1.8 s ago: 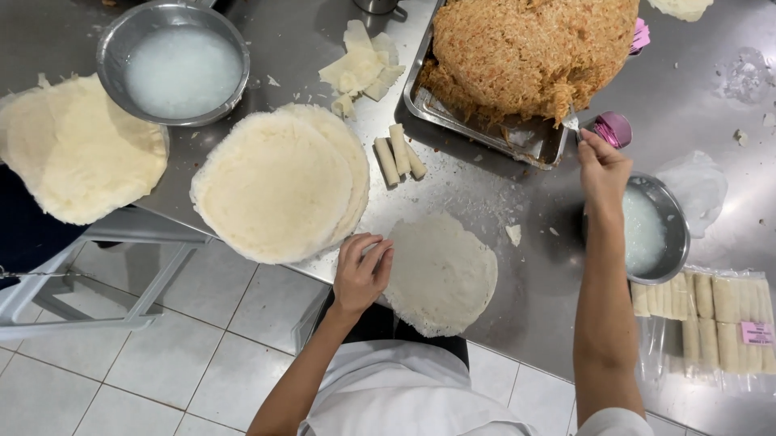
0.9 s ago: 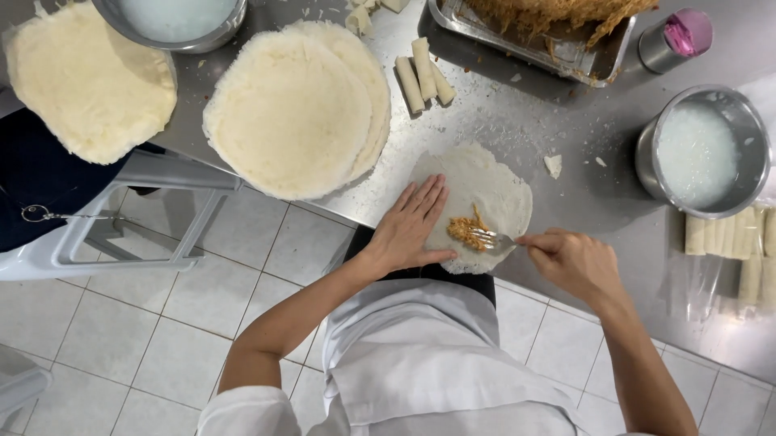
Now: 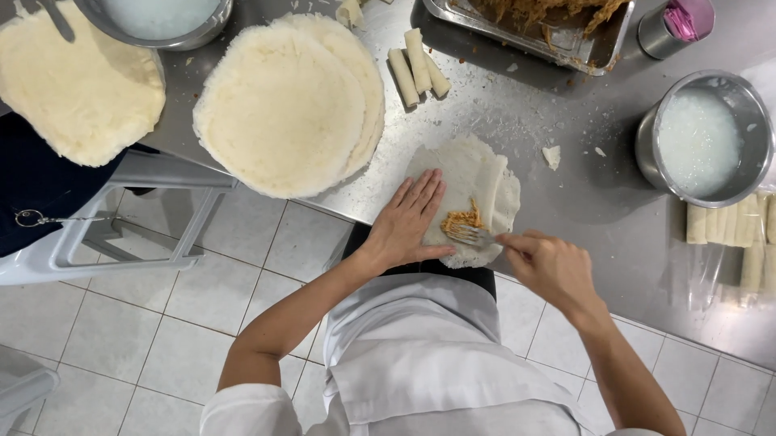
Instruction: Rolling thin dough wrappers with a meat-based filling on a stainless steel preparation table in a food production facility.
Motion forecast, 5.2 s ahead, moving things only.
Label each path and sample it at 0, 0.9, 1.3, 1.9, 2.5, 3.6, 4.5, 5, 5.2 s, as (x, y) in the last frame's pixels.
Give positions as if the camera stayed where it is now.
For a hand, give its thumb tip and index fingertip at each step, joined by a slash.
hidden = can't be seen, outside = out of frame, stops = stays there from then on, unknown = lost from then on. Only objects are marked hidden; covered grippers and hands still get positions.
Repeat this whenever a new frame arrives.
metal fork: (497, 240) (571, 79) (575, 102) stops
thin spring roll wrapper: (462, 202) (462, 202) (462, 202) (472, 187) (466, 199) (455, 214) (468, 214) stops
left hand: (457, 254)/(446, 184) (434, 267)/(446, 185) (432, 262)/(445, 185) (470, 208)/(485, 183) (462, 239)/(465, 230) (402, 245)/(406, 238) (460, 258)/(474, 246) (462, 262)/(479, 247) (460, 261)/(470, 248)
right hand: (517, 252)/(502, 245) (574, 120)/(575, 87) (509, 209)/(518, 215) (492, 210)/(489, 190) (479, 250)/(473, 226) (468, 262)/(467, 247) (489, 237)/(482, 210) (461, 213)/(451, 187) (469, 194)/(466, 167)

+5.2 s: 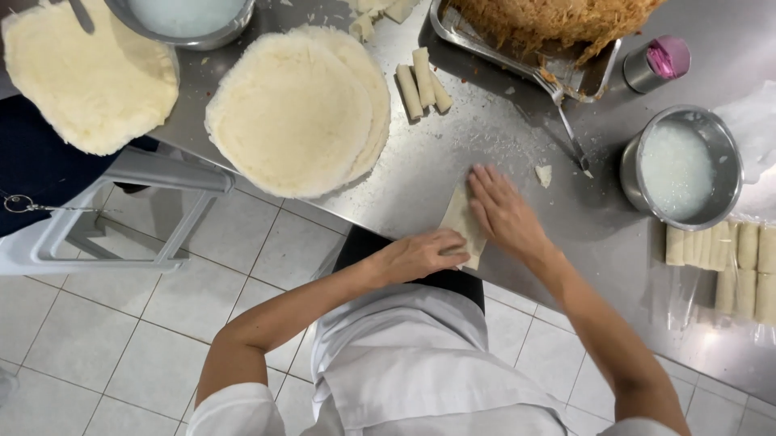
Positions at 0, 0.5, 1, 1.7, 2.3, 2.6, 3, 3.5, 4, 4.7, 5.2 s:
thin spring roll wrapper: (464, 225) (468, 218) (471, 209) (471, 223) (477, 225) (402, 88) (395, 88) stops
small stack of round wrappers: (289, 115) (289, 115) (289, 115) (289, 115) (289, 115) (289, 115) (295, 112) (484, 219) (483, 218) (479, 225) (469, 216)
left hand: (455, 268)/(465, 256) (447, 243)/(450, 235) (466, 211)/(464, 209) (465, 211)/(471, 209) (472, 232)/(485, 220) (429, 92)/(403, 74) (352, 137)/(338, 111) (412, 181)/(431, 165) (429, 248)/(415, 217) (442, 250)/(425, 202) (412, 223)/(415, 201)
right hand: (468, 203)/(466, 177) (473, 253)/(472, 241) (487, 226)/(487, 214) (496, 221)/(489, 213) (520, 220)/(516, 203) (520, 220)/(516, 207) (539, 228)/(532, 213) (444, 259)/(448, 243) (449, 248)/(443, 247) (472, 225)/(469, 219) (529, 210)/(537, 226)

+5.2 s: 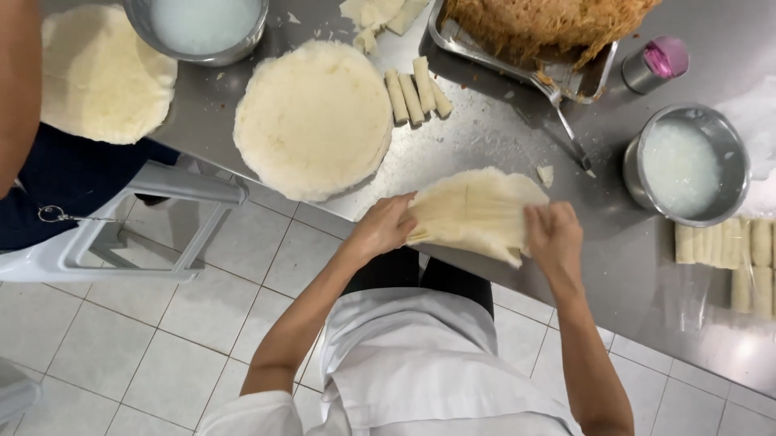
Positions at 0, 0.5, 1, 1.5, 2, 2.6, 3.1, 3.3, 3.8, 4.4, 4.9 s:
metal fork: (565, 124) (565, 124) (565, 124) (565, 124) (560, 109) outside (675, 26) (550, 179) (503, 249) (592, 134) (584, 128)
thin spring roll wrapper: (483, 214) (551, 205) (485, 228) (467, 221) (467, 216) (467, 216) (467, 216) (467, 216) (467, 216) (467, 216) (469, 201)
small stack of round wrappers: (473, 217) (454, 190) (310, 118) stops
dollop of orange meat filling: hidden hidden hidden hidden hidden hidden outside (511, 176) (456, 243) (460, 245) hidden
left hand: (415, 223)/(418, 203) (404, 162)/(409, 150) (463, 248)/(468, 210) (465, 175)/(461, 159) (449, 217)/(455, 198) (417, 182)/(417, 173) (416, 181)/(416, 174) (419, 190)/(414, 175) (433, 262)/(451, 204) (440, 269)/(451, 209) (464, 240)/(474, 213)
right hand: (532, 209)/(540, 224) (577, 187)/(578, 199) (511, 259)/(519, 239) (518, 232)/(523, 222) (552, 138)/(569, 120) outside (675, 44)/(681, 30) (567, 196)/(557, 183) (517, 260)/(506, 255) (593, 180)/(596, 140) (470, 227)/(470, 211)

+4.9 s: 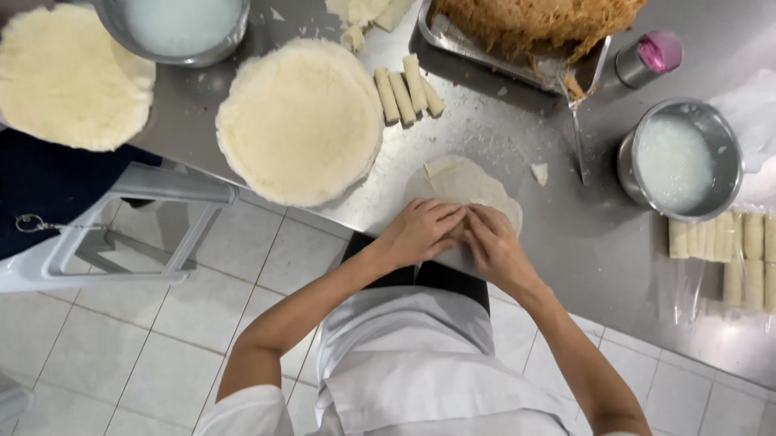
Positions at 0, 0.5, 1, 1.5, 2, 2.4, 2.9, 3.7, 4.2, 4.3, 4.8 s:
thin spring roll wrapper: (462, 203) (464, 208) (461, 201) (460, 202) (468, 202) (468, 203) (464, 203) (466, 199) (469, 193) (471, 193) (474, 187)
left hand: (458, 243)/(467, 216) (466, 242)/(467, 239) (426, 229)/(438, 224) (426, 230)/(432, 223) (454, 237)/(462, 226) (457, 246)/(474, 226) (455, 243)/(474, 234) (459, 246)/(470, 234) (459, 224)/(457, 214) (462, 204)/(453, 198) (471, 176)/(465, 174)
right hand: (463, 230)/(464, 214) (507, 254)/(502, 242) (472, 240)/(475, 225) (477, 238)/(474, 230) (467, 244)/(461, 233) (660, 162)/(642, 203) (480, 216)/(475, 188) (480, 222)/(475, 201) (466, 230)/(465, 217) (478, 208)/(475, 199) (489, 181)/(486, 178)

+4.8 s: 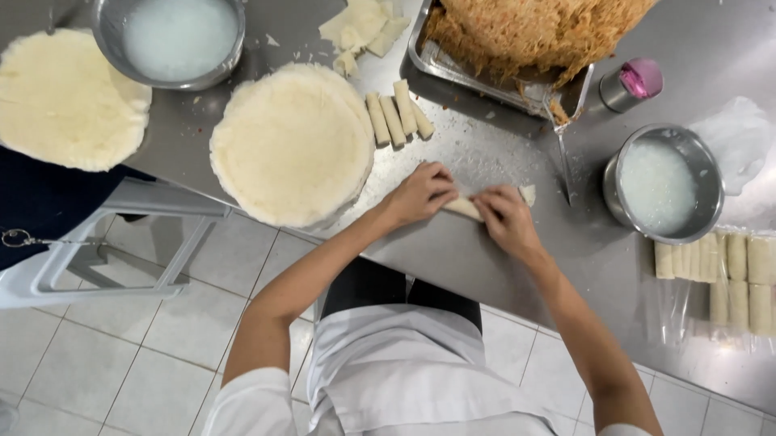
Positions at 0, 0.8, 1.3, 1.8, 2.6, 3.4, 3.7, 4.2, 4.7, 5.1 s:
thin spring roll wrapper: (462, 207) (460, 195) (467, 176) (382, 103) stops
thin spring roll wrapper: hidden hidden hidden hidden hidden (466, 247) (467, 245) (465, 244) (447, 256) (454, 249)
small stack of round wrappers: (292, 145) (292, 145) (292, 145) (292, 145) (470, 238) (468, 245) (469, 243) (467, 242) (447, 254) (452, 256)
left hand: (459, 196)/(454, 194) (451, 206)/(464, 188) (473, 192)/(477, 171) (417, 196)/(415, 166) (384, 207)/(401, 182) (433, 280)/(423, 249) (423, 266)/(419, 249) (420, 283)/(417, 248) (404, 285)/(397, 245) (401, 291)/(396, 241)
right hand: (477, 201)/(474, 198) (471, 206)/(472, 192) (510, 196)/(503, 181) (511, 195)/(504, 184) (398, 277)/(411, 249) (433, 264)/(428, 276) (454, 250)/(442, 265) (421, 276)/(437, 278) (494, 219)/(502, 238) (464, 234)/(459, 229)

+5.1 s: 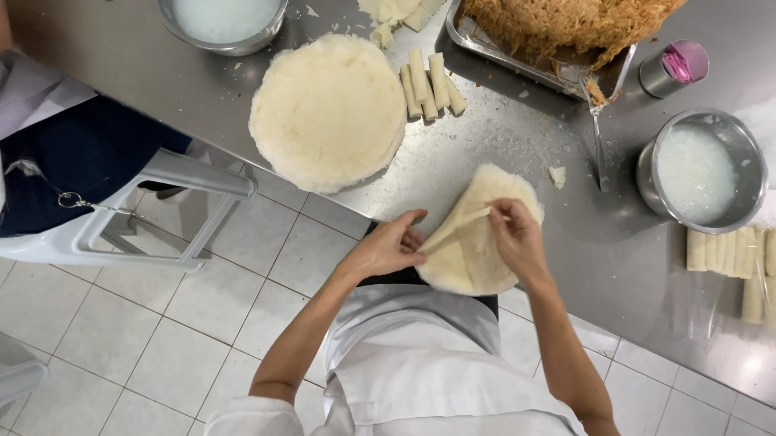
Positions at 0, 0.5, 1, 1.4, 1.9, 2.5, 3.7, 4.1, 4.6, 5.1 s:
metal fork: (597, 133) (597, 133) (597, 133) (597, 133) (597, 133) (608, 113) (519, 220) (514, 242) (634, 117) (601, 137)
thin spring roll wrapper: (484, 222) (477, 200) (551, 192) (493, 236) (456, 256) (471, 210) (471, 210) (471, 210) (471, 210) (462, 206)
small stack of round wrappers: (479, 234) (465, 243) (459, 204) (328, 118) stops
dollop of orange meat filling: hidden hidden hidden hidden hidden hidden (478, 220) (461, 235) stops
left hand: (427, 260)/(425, 214) (429, 219)/(454, 198) (406, 164)/(417, 152) (490, 242)/(488, 171) (457, 210)/(446, 221) (435, 192)/(439, 171) (452, 214)/(441, 166) (426, 258)/(461, 202) (440, 253)/(459, 251) (449, 257)/(450, 257)
right hand: (492, 212)/(487, 207) (504, 215)/(495, 200) (556, 180)/(553, 182) (522, 226)/(529, 216) (515, 261)/(513, 262) (607, 136)/(608, 121) (530, 234)/(519, 222) (527, 251)/(517, 248) (621, 161)/(635, 117) (501, 214)/(485, 202)

